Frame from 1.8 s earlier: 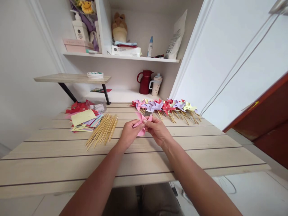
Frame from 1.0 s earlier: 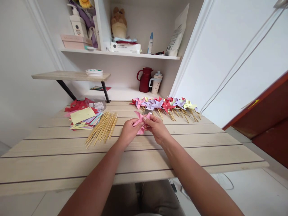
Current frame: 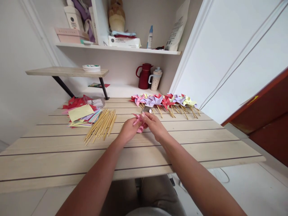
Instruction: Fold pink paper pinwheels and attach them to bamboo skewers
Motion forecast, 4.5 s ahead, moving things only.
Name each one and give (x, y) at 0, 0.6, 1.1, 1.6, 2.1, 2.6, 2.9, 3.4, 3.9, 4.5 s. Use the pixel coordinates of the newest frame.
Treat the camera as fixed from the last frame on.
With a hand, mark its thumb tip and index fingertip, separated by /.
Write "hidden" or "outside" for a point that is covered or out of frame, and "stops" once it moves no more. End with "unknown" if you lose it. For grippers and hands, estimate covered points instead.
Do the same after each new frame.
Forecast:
pink paper pinwheel: (140, 122) (141, 122) (140, 121) (138, 120) (136, 111) (140, 111) (143, 114) (143, 113) (142, 114) (141, 115)
left hand: (145, 120)/(142, 127) (144, 121)/(142, 127) (142, 124)/(140, 130) (141, 121)/(142, 124) (139, 111)/(139, 111) (142, 110)/(142, 110) (145, 114)/(143, 114) (143, 111)/(139, 109) (142, 113)/(140, 116) (141, 113)/(139, 116)
right hand: (141, 114)/(141, 121) (145, 111)/(140, 120) (143, 113)/(141, 120) (145, 109)/(139, 116) (138, 110)/(138, 111) (142, 109)/(141, 110) (142, 109)/(143, 111) (143, 108)/(143, 111) (142, 110)/(142, 113) (142, 109)/(142, 114)

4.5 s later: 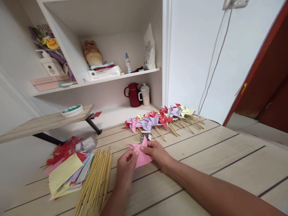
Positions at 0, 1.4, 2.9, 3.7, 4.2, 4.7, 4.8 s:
pink paper pinwheel: (141, 153) (141, 150) (136, 152) (139, 154) (141, 156) (139, 168) (139, 172)
left hand: (140, 151)/(140, 153) (140, 148)/(140, 150) (135, 150)/(135, 152) (138, 152)/(138, 154) (140, 152)/(141, 156) (139, 161)/(140, 165) (140, 165)/(140, 169)
right hand: (140, 147)/(141, 151) (147, 140)/(144, 139) (140, 149)/(139, 145) (144, 154)/(143, 152) (145, 152)/(147, 155) (147, 169)/(146, 164) (149, 174)/(148, 167)

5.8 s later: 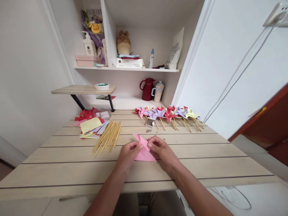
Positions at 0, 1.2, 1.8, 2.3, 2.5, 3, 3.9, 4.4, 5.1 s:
pink paper pinwheel: (144, 149) (143, 150) (143, 147) (143, 149) (142, 149) (144, 148) (145, 147) (145, 147) (134, 144)
left hand: (144, 145)/(143, 148) (144, 146)/(143, 147) (142, 145)/(140, 146) (144, 146)/(142, 148) (144, 146)/(143, 149) (144, 146)/(143, 150) (144, 147)/(143, 146) (144, 147)/(143, 147) (133, 142)/(134, 142)
right hand: (148, 144)/(151, 146) (147, 147)/(146, 148) (149, 146)/(151, 148) (146, 147)/(148, 149) (145, 147)/(148, 149) (144, 148)/(148, 136) (146, 148)/(150, 132) (146, 147)/(149, 133) (148, 145)/(148, 145)

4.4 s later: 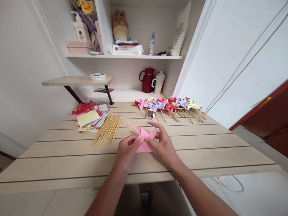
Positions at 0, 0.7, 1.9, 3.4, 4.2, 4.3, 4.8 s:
pink paper pinwheel: (145, 139) (133, 137) (140, 138) (141, 138) (139, 135) stops
left hand: (144, 139)/(143, 139) (132, 135)/(133, 135) (140, 139)/(140, 139) (142, 139)/(141, 140) (138, 136)/(137, 136) stops
right hand: (146, 140)/(149, 125) (148, 138)/(148, 137) (143, 141)/(145, 145) (144, 140)/(146, 145) (146, 138)/(144, 133) (145, 137)/(144, 135) (144, 138)/(145, 142)

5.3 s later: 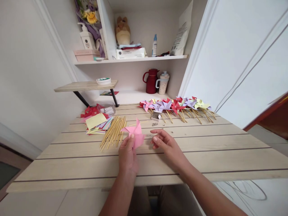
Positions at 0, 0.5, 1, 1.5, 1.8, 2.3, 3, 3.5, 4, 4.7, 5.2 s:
pink paper pinwheel: (135, 134) (139, 136) (139, 136) (141, 136) (143, 136) (149, 139) (151, 139) stops
left hand: (135, 134)/(136, 134) (137, 135)/(138, 136) (136, 135)/(137, 136) (138, 136)/(138, 136) (141, 137)/(142, 137) (146, 138)/(145, 139) (150, 140)/(150, 141) (149, 140)/(150, 139) (145, 137)/(149, 140) (150, 140)/(148, 139) (149, 141)/(149, 140)
right hand: (154, 137)/(151, 133) (155, 134)/(151, 131) (150, 145)/(144, 135) (152, 137)/(153, 139) (149, 139)/(152, 140) (156, 134)/(154, 129) (153, 138)/(159, 142) (152, 138)/(158, 143) stops

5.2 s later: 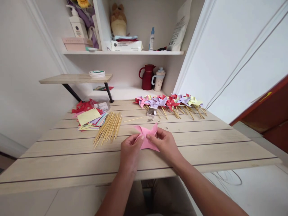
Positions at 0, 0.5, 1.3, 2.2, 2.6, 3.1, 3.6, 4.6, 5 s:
pink paper pinwheel: (147, 136) (147, 136) (146, 136) (139, 133) (141, 133) (141, 133) (138, 133) stops
left hand: (145, 136)/(144, 136) (146, 136)/(145, 136) (145, 136)/(144, 137) (138, 133)/(138, 133) (140, 134)/(140, 135) (142, 134)/(141, 135) (137, 133)/(137, 133) stops
right hand: (147, 135)/(151, 140) (148, 135)/(150, 137) (148, 134)/(151, 138) (145, 141)/(144, 135) (145, 139)/(146, 142) (146, 137)/(148, 141) (148, 138)/(147, 135) (148, 136)/(144, 134) (145, 140)/(144, 142)

